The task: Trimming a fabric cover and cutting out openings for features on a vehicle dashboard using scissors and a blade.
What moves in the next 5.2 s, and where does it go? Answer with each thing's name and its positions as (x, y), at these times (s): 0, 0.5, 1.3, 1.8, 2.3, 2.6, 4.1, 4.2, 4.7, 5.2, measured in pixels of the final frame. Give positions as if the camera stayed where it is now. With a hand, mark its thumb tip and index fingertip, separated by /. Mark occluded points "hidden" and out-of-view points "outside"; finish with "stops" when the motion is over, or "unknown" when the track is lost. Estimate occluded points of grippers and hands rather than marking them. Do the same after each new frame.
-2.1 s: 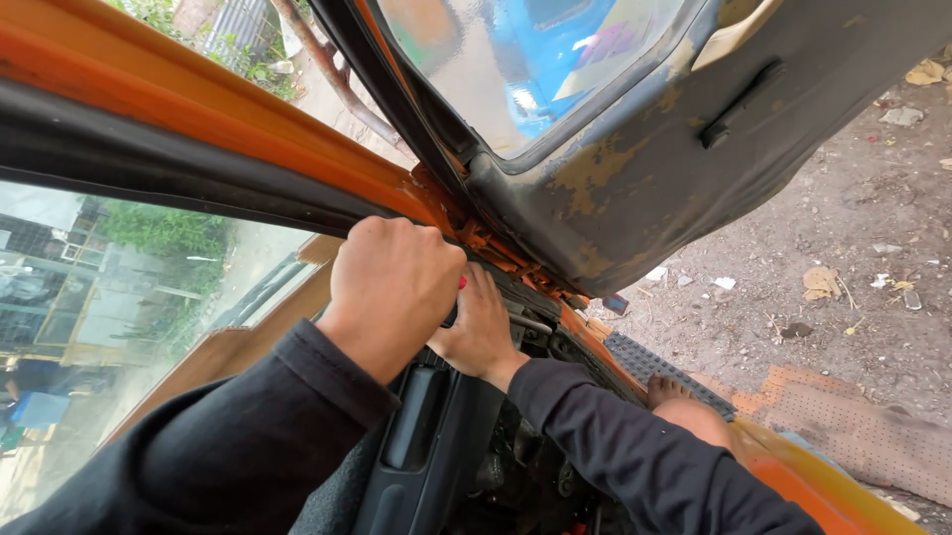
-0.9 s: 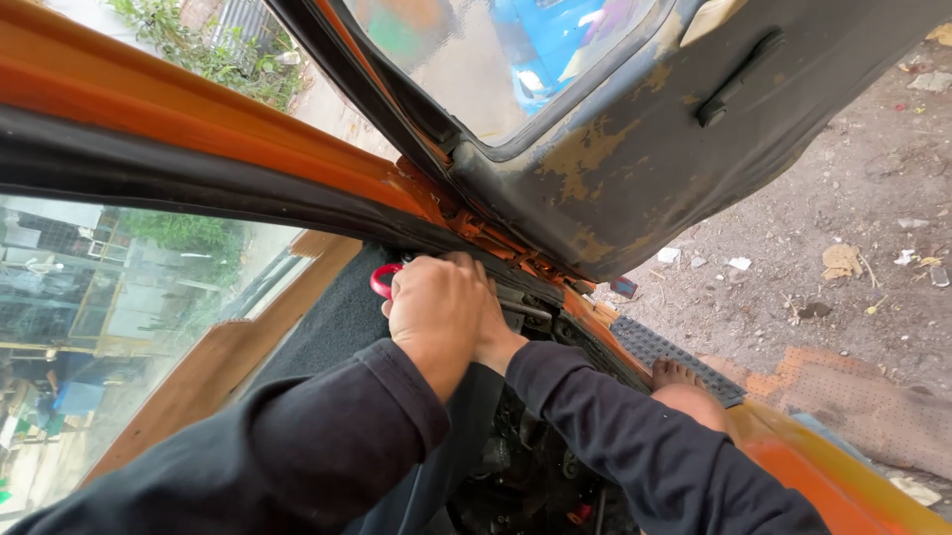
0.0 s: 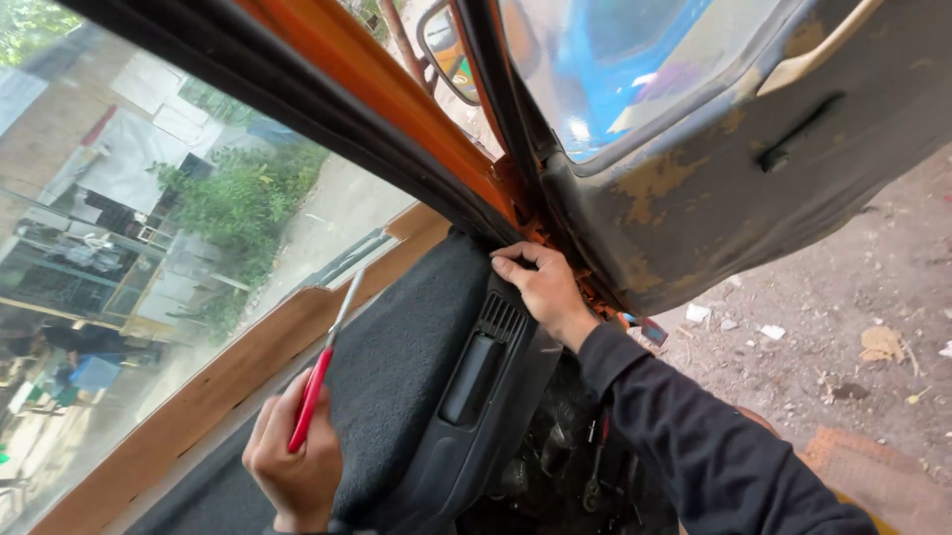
red-handled scissors: (324, 357) (258, 390) (231, 407) outside outside outside hidden outside outside outside
left hand: (322, 386)/(311, 372) (270, 416)/(255, 411) (250, 423)/(234, 418) outside outside outside unknown
right hand: (496, 260)/(491, 258) (540, 227)/(543, 248) (544, 355)/(536, 368) (523, 348)/(522, 367) (522, 341)/(529, 383) (520, 345)/(536, 392) (468, 278)/(474, 250) (471, 272)/(476, 243) (480, 255)/(503, 234) (531, 313)/(551, 288)

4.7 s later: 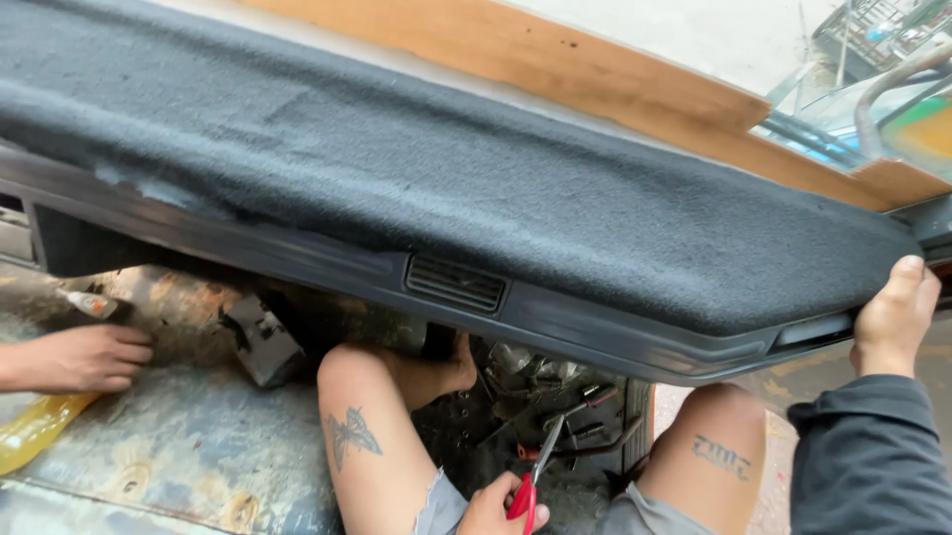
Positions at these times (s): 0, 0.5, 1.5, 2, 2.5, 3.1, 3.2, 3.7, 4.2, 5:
red-handled scissors: (533, 476) (477, 442) (446, 345) (533, 305) (612, 269) (906, 217) (901, 197) stops
left hand: (450, 519)/(444, 508) (514, 449)/(498, 454) (475, 345)/(459, 351) unknown
right hand: (919, 263)/(908, 262) (881, 334)/(850, 323) (821, 343)/(784, 337) (922, 310)/(927, 307) (917, 281)/(913, 267) (928, 279)/(917, 260) (931, 279)/(933, 258) (922, 270)/(926, 253) (909, 269)/(909, 253) (912, 267)/(905, 256)

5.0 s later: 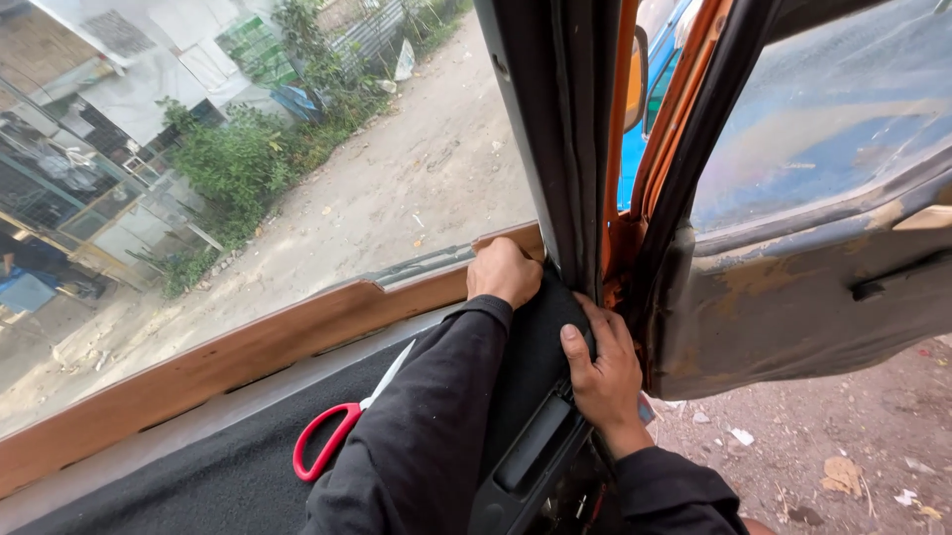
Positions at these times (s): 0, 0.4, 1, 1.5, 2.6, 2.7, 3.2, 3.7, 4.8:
red-handled scissors: (355, 412) (355, 412) (355, 412) (355, 412) (355, 412) (355, 412) (363, 414) (312, 426) hidden
left hand: (525, 265)/(520, 271) (542, 269)/(538, 274) (531, 278)/(541, 270) (542, 271)/(542, 280) (373, 463)/(359, 417) (359, 509)/(322, 459) (388, 489)/(364, 411) (472, 352)/(467, 313) (533, 285)/(546, 285)

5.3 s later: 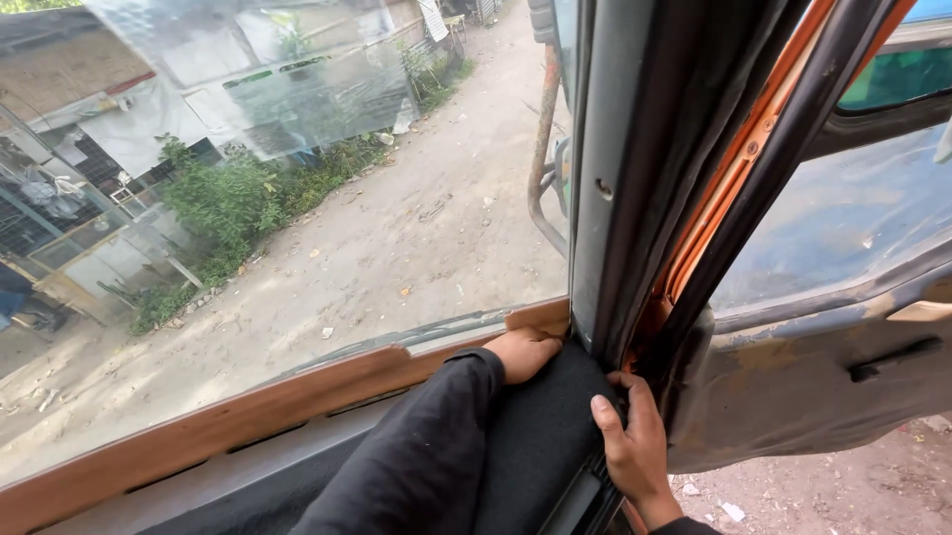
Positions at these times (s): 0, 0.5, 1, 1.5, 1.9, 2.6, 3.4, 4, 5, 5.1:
red-handled scissors: hidden (389, 507) (384, 509) (464, 384) (512, 357) (495, 347) (500, 349) (513, 341) (508, 338) (506, 336)
left hand: (556, 347)/(562, 354) outside/(388, 504) outside/(367, 495) (452, 394)/(439, 386) (509, 359)/(499, 358) (487, 351)/(481, 352) (485, 347)/(489, 348) (515, 339)/(497, 355) (520, 341)/(487, 351) (519, 341)/(487, 352)

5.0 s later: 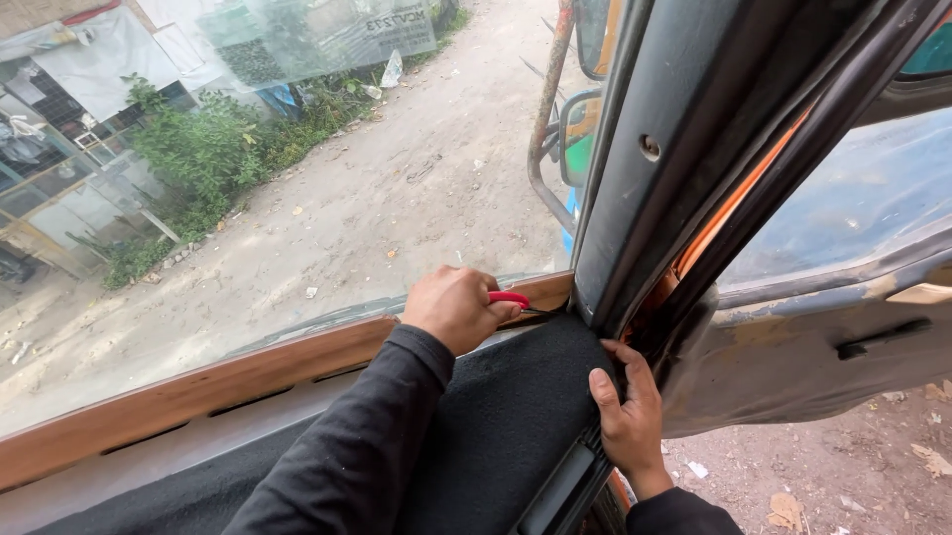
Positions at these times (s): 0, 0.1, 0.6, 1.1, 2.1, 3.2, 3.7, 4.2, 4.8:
red-handled scissors: (510, 305) (508, 303) (495, 314) (522, 306) (498, 300) (505, 299) (528, 299) (511, 299) (517, 299)
left hand: (520, 307)/(485, 317) (518, 308)/(485, 318) (492, 327)/(486, 320) (503, 311)/(507, 312) (488, 313)/(481, 298) (484, 303)/(482, 309) (499, 301)/(501, 312) (483, 299)/(485, 310) (496, 300)/(489, 305)
right hand: (598, 372)/(603, 347) (599, 373)/(603, 346) (603, 370)/(606, 345) (602, 364)/(609, 342) (564, 329)/(563, 310) stops

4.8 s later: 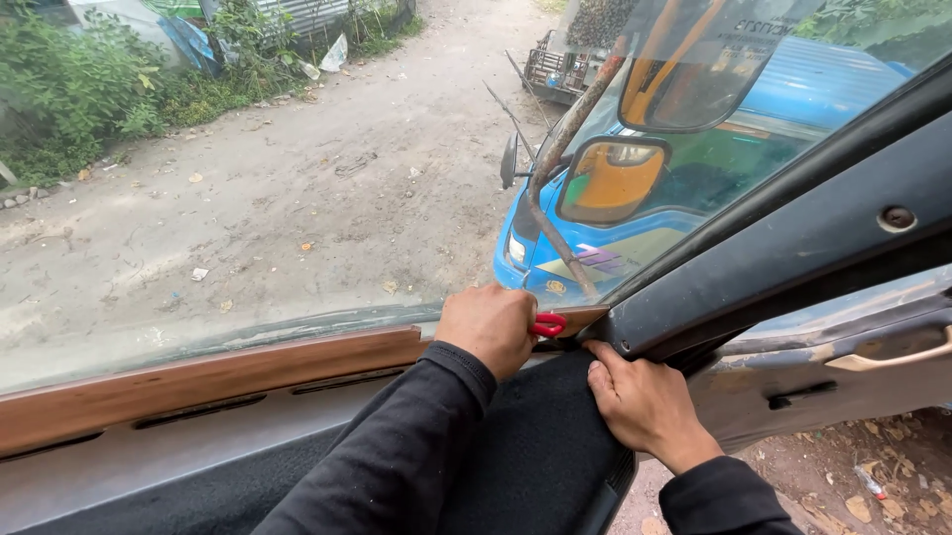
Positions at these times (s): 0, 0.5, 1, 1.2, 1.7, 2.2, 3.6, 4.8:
red-handled scissors: (549, 328) (558, 332) (567, 326) (558, 334) (557, 338) (571, 314) (555, 339) (577, 330)
left hand: (527, 327)/(516, 331) (535, 337)/(526, 338) (540, 318)/(536, 330) (536, 336)/(531, 336) (540, 348)/(524, 338) (547, 317)/(536, 323) (535, 352)/(522, 344) (553, 331)/(547, 329)
right hand: (597, 365)/(584, 346) (596, 364)/(582, 345) (595, 368)/(583, 346) (597, 370)/(586, 347) (596, 369)/(584, 347) (595, 370)/(582, 347) (595, 363)/(576, 349) (598, 386)/(583, 351)

